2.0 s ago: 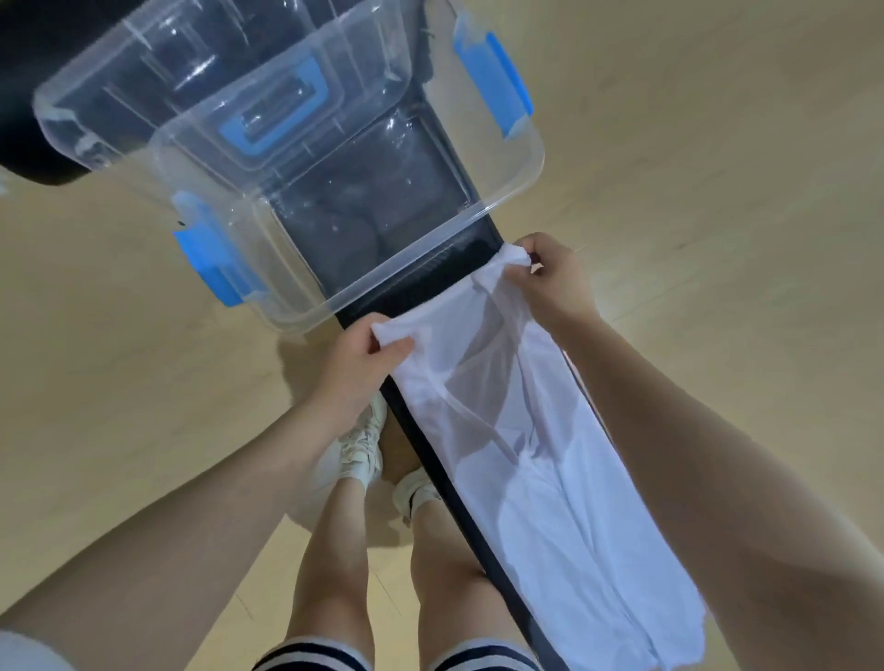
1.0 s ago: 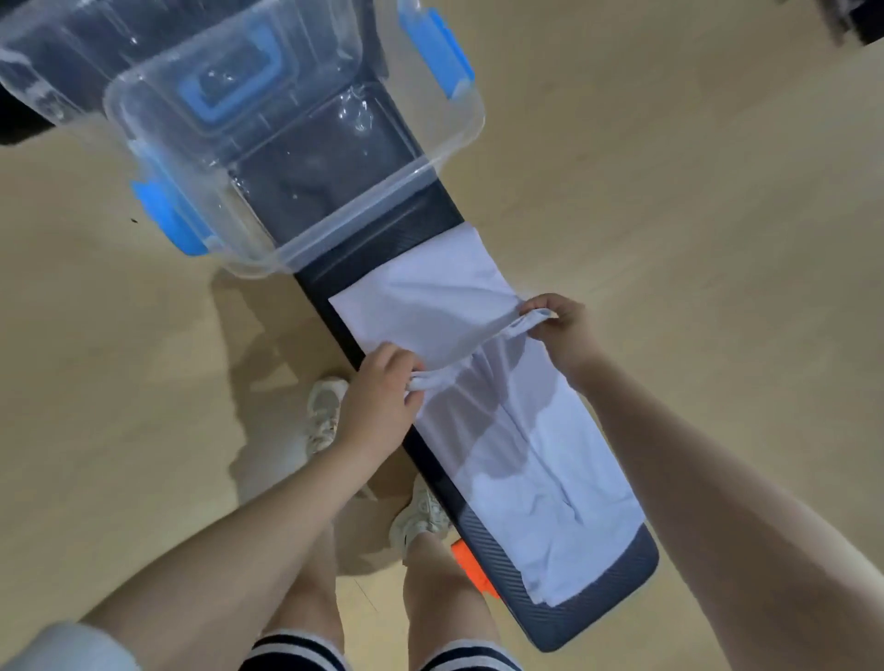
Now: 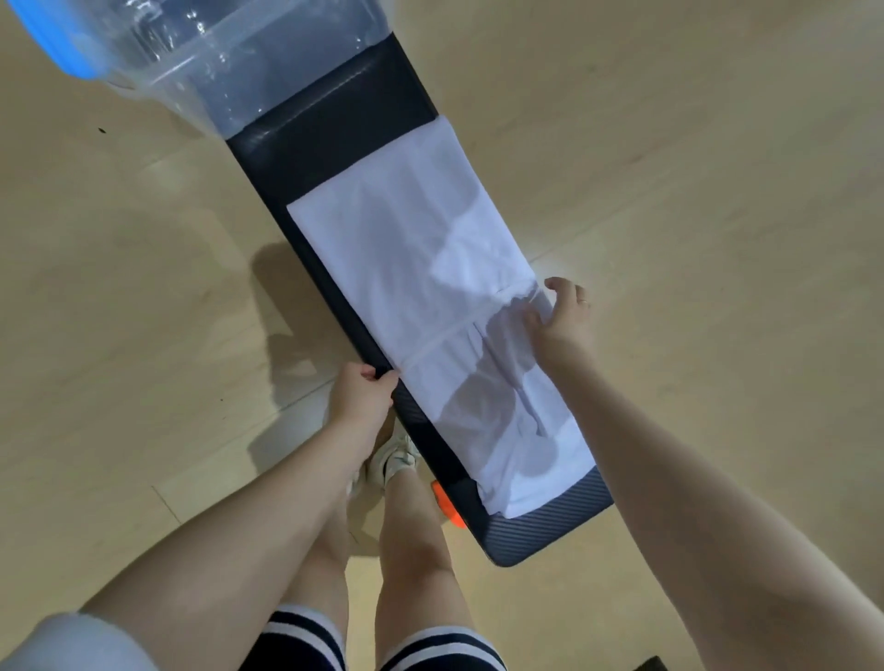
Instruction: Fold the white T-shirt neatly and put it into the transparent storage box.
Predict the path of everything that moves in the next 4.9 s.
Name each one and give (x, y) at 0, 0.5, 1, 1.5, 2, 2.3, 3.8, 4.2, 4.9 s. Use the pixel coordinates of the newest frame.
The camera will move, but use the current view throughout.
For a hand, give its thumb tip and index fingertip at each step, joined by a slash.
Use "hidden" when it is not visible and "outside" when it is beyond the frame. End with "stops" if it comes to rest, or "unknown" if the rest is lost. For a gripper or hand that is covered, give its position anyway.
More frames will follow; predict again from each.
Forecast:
white T-shirt: (445, 318) (454, 320) (482, 348) (415, 257) (384, 226) (383, 209) (426, 259) (436, 273) (417, 217)
left hand: (394, 366)/(379, 370) (471, 456)/(481, 465) (497, 470)/(499, 482) (345, 293)/(354, 303) (345, 251)/(338, 261) (312, 210)/(315, 229) (415, 360)/(420, 373) (375, 350)/(364, 345) (371, 281)/(360, 231)
right hand: (531, 311)/(543, 289) (609, 418)/(617, 396) (617, 409)/(631, 424) (489, 194)/(501, 213) (466, 180)/(456, 192) (478, 149)/(474, 155) (523, 315)/(529, 323) (543, 305)/(542, 321) (372, 270)/(384, 241)

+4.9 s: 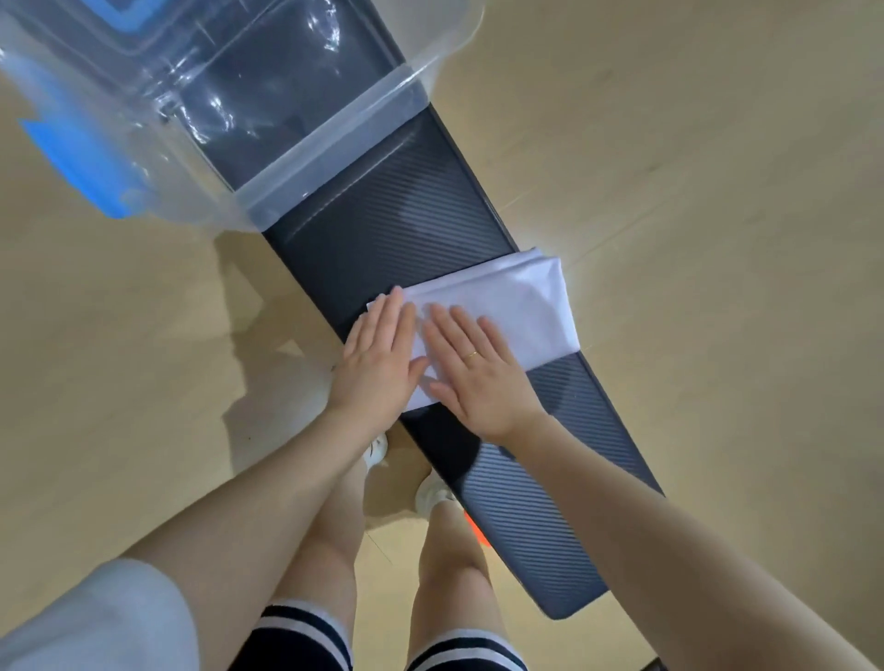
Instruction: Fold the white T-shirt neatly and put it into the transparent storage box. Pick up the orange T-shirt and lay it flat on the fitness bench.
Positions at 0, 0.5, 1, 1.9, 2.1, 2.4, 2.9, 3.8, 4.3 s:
white T-shirt: (477, 318) (469, 322) (457, 322) (277, 61) (264, 43) (293, 71) stops
orange T-shirt: (477, 531) (477, 531) (477, 531) (477, 531) (477, 531) (477, 531) (477, 531) (477, 531) (545, 507)
left hand: (420, 365)/(405, 313) (412, 339)/(386, 283) (393, 320)/(389, 321) (158, 65)/(183, 75) (172, 85)/(202, 56) (235, 137)/(251, 119) (514, 197)/(543, 196) (625, 615)/(623, 605) (609, 563)/(607, 554)
right hand: (429, 367)/(432, 325) (552, 276)/(594, 253) (524, 301)/(524, 309) (358, 18)/(380, 34) (332, 36)/(345, 1) (319, 105)/(329, 33) (563, 369)/(545, 366) (565, 613)/(558, 604) (550, 537)/(550, 526)

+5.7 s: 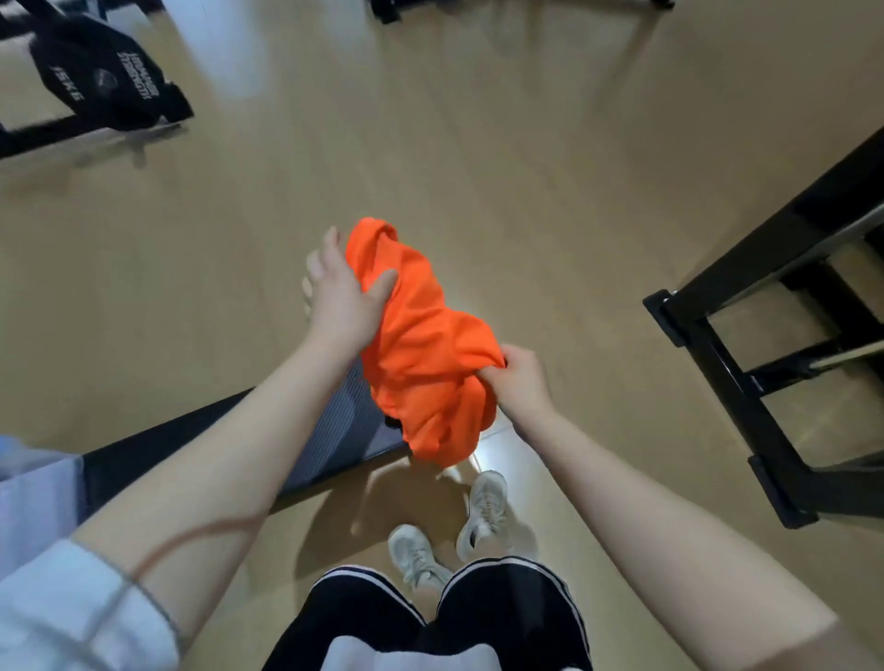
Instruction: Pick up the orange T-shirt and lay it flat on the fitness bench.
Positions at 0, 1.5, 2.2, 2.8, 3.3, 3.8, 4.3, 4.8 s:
orange T-shirt: (421, 346) (486, 345) (512, 338) (515, 325) (535, 333) (366, 376) (240, 449) (222, 468)
left hand: (391, 270)/(351, 237) (462, 291)/(459, 286) (489, 275)/(505, 277) (469, 344)/(472, 346) (503, 336)/(501, 333) (269, 403)/(261, 447) (106, 529)/(112, 531) (148, 550)/(144, 561)
right hand: (471, 365)/(487, 378) (500, 291)/(491, 297) (543, 293)/(522, 243) (573, 188)/(570, 193) (618, 251)/(598, 241) (342, 256)/(330, 258) (121, 389)/(125, 391) (146, 434)/(137, 431)

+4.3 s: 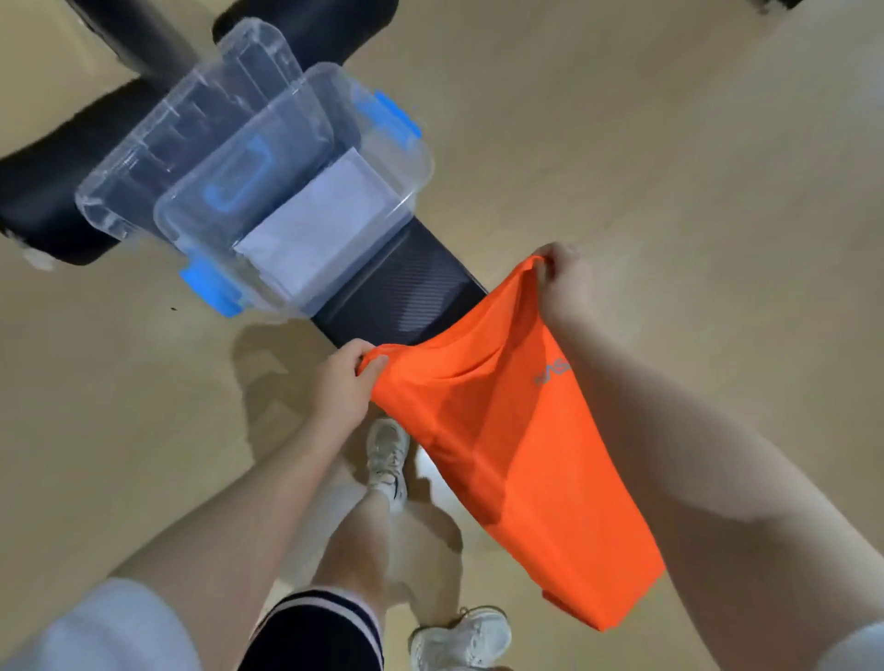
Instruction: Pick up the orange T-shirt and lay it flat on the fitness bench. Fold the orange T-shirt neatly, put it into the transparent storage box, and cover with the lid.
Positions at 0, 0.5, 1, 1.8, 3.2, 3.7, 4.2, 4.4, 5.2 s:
orange T-shirt: (518, 443) (472, 404) (518, 421) (549, 422) (515, 430) (515, 457) (510, 426) (511, 428) (511, 466)
left hand: (381, 355)/(381, 361) (355, 366)/(338, 358) (577, 366)/(576, 370) (627, 336)/(619, 331) (445, 511)/(441, 493) (449, 501)/(450, 500) (439, 480)/(435, 466) (448, 473)/(441, 461) (441, 506)/(450, 505)
right hand: (542, 263)/(534, 259) (477, 293)/(471, 273) (639, 430)/(632, 423) (691, 409)/(685, 410) (557, 603)/(546, 590) (572, 629)/(575, 633) (539, 594)/(535, 586) (546, 574)/(542, 564) (551, 634)/(557, 630)

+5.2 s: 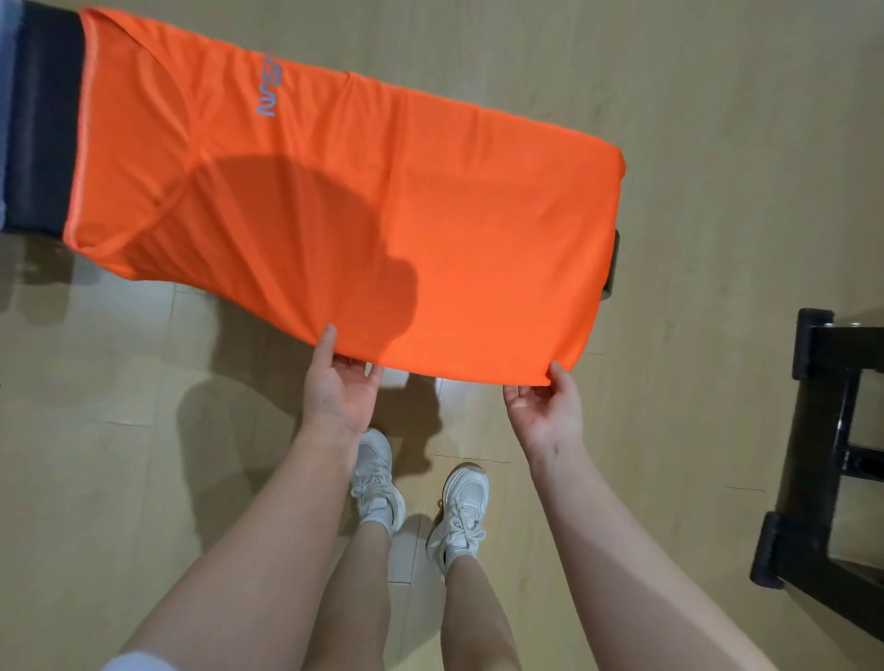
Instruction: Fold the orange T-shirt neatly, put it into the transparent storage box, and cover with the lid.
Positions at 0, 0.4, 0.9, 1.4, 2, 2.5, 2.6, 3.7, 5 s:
orange T-shirt: (366, 214) (369, 221) (372, 172) (385, 170) (439, 169) (425, 173) (418, 175) (361, 167) (316, 138)
left hand: (336, 322)/(344, 314) (334, 348)/(333, 347) (306, 285)/(310, 272) (436, 222)/(427, 192) (505, 304)/(520, 286) (514, 262)/(510, 242) (504, 247)/(496, 231) (201, 282)/(154, 235) (162, 267)/(170, 238)
right hand: (539, 360)/(540, 350) (554, 374)/(562, 365) (593, 314)/(588, 315) (596, 270)/(600, 239) (621, 287)/(623, 289) (608, 265)/(605, 246) (601, 263)/(601, 255) (308, 235)/(286, 211) (357, 291)/(350, 255)

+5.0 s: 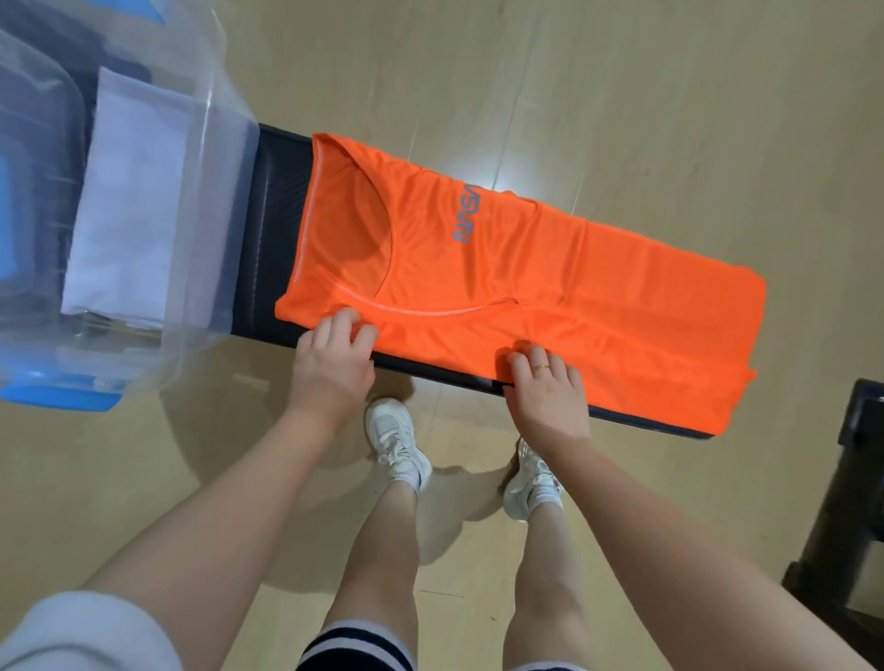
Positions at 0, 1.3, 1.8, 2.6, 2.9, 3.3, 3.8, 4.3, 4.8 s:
orange T-shirt: (518, 284) (507, 307) (526, 269) (526, 295) (537, 300) (585, 292) (581, 300) (582, 302) (637, 296)
left hand: (353, 372)/(362, 346) (513, 170)/(494, 175) (519, 142)/(526, 133) (595, 301)/(573, 291) (708, 277)/(669, 274) (710, 272)/(705, 260) (682, 318)/(693, 306) (722, 325)/(736, 296) (736, 288)/(735, 270)
right hand: (515, 401)/(515, 371) (582, 225)/(574, 227) (633, 191)/(629, 187) (743, 267)/(730, 255) (721, 255)/(700, 271) (724, 260)/(738, 257) (777, 324)/(775, 326) (788, 286)/(773, 293) (785, 282)/(769, 272)

